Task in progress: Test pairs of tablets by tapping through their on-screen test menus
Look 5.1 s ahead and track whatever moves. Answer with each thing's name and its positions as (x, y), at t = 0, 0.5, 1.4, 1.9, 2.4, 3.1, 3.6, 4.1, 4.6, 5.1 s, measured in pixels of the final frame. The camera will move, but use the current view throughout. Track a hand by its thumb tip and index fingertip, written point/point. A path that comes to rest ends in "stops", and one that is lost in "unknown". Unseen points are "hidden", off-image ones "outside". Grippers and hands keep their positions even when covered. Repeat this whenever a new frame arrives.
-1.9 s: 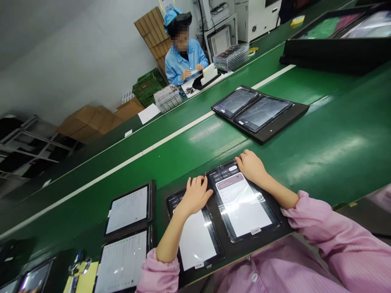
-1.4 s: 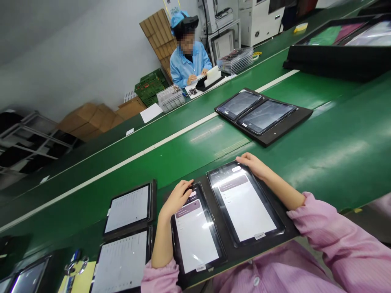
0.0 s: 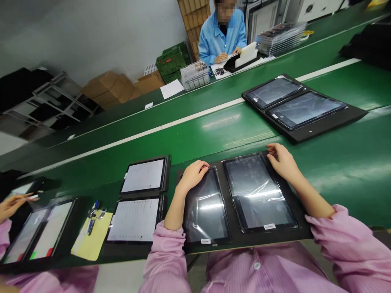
black foam tray with two tablets: (232, 202) (232, 202) (232, 202) (232, 202) (232, 202) (232, 202) (231, 201) (229, 191) (226, 180) (225, 179)
left hand: (207, 167)/(210, 169) (214, 204)/(213, 167) (222, 183)/(213, 169) (222, 184)/(214, 169) (220, 181)/(212, 168) (218, 177)/(213, 166) (210, 176)/(208, 168) (178, 171)/(178, 164) (177, 170)/(181, 168) (193, 191)/(182, 168)
right hand: (266, 155)/(264, 149) (261, 181)/(266, 160) (264, 174)/(270, 167) (268, 170)/(273, 169) (269, 169)/(271, 168) (269, 168)/(269, 165) (270, 168)/(270, 165) (264, 155)/(265, 147) (266, 143)/(268, 139) (270, 155)/(264, 152)

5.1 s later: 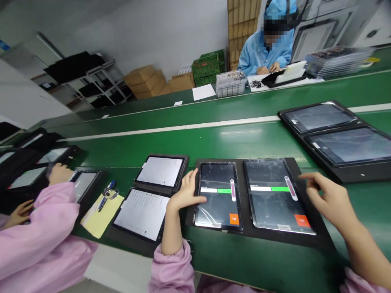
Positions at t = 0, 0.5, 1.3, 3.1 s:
left hand: (206, 199)/(200, 171) (206, 221)/(205, 176) (219, 192)/(207, 168) (192, 171)/(194, 174)
right hand: (306, 187)/(298, 180) (271, 206)/(272, 212) (268, 215)/(262, 216) (290, 176)/(294, 177)

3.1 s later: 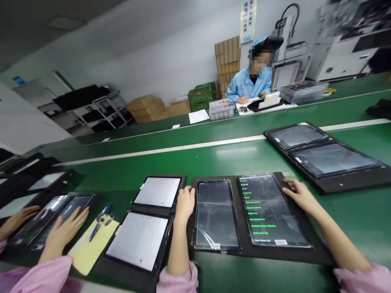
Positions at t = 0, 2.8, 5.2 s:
black foam tray with two tablets: (242, 214) (326, 146) (326, 146)
black foam tray with two tablets: (150, 211) (150, 211) (246, 246)
left hand: (191, 191)/(193, 194) (144, 197)/(160, 199) (190, 236)/(191, 226)
right hand: (284, 192)/(289, 192) (280, 229)/(281, 233) unknown

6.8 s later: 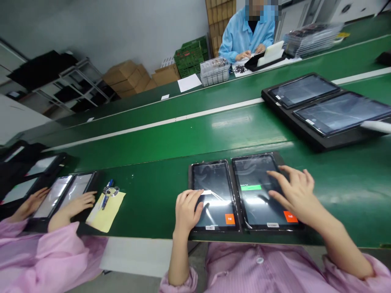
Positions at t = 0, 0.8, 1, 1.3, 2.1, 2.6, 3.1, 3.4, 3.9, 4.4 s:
left hand: (200, 201)/(203, 192) (220, 170)/(221, 163) (219, 161)/(220, 163) (221, 169)/(222, 163) (222, 163)/(225, 162) (227, 158)/(230, 163) (227, 153)/(228, 161) (233, 163)/(237, 161) (222, 162)/(231, 157) (223, 184)/(229, 155)
right hand: (270, 189)/(266, 175) (260, 159)/(259, 149) (261, 155)/(260, 150) (260, 156)/(259, 147) (263, 156)/(263, 148) (264, 154)/(263, 148) (270, 149)/(270, 152) (270, 150)/(272, 160) (286, 140)/(271, 150) (265, 170)/(263, 148)

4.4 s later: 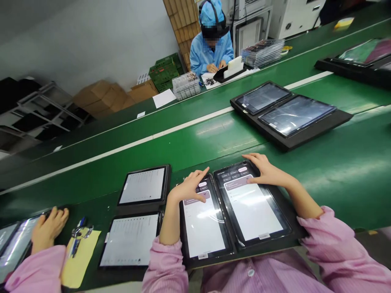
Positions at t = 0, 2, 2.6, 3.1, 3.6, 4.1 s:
black foam tray with two tablets: (224, 212) (224, 212) (224, 212) (227, 213) (221, 182) (221, 182)
left hand: (207, 201)/(209, 168) (206, 193)/(217, 186) (199, 206)/(201, 175) (183, 230)/(176, 209) (177, 176)/(175, 171) (176, 166)/(179, 161)
right hand: (245, 179)/(240, 157) (256, 184)/(251, 166) (253, 183)/(251, 154) (262, 172)/(261, 160) (251, 147)/(252, 146) (251, 148)/(252, 146)

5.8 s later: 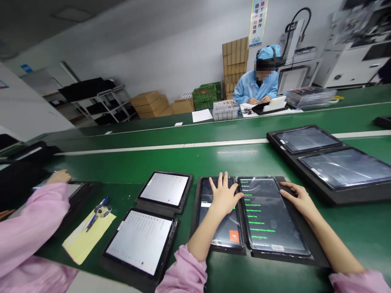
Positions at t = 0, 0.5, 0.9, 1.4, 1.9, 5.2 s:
left hand: (244, 194)/(239, 186) (204, 181)/(208, 176) (200, 186)/(203, 175) (239, 194)/(237, 183) (240, 190)/(238, 184) (134, 240)/(158, 247)

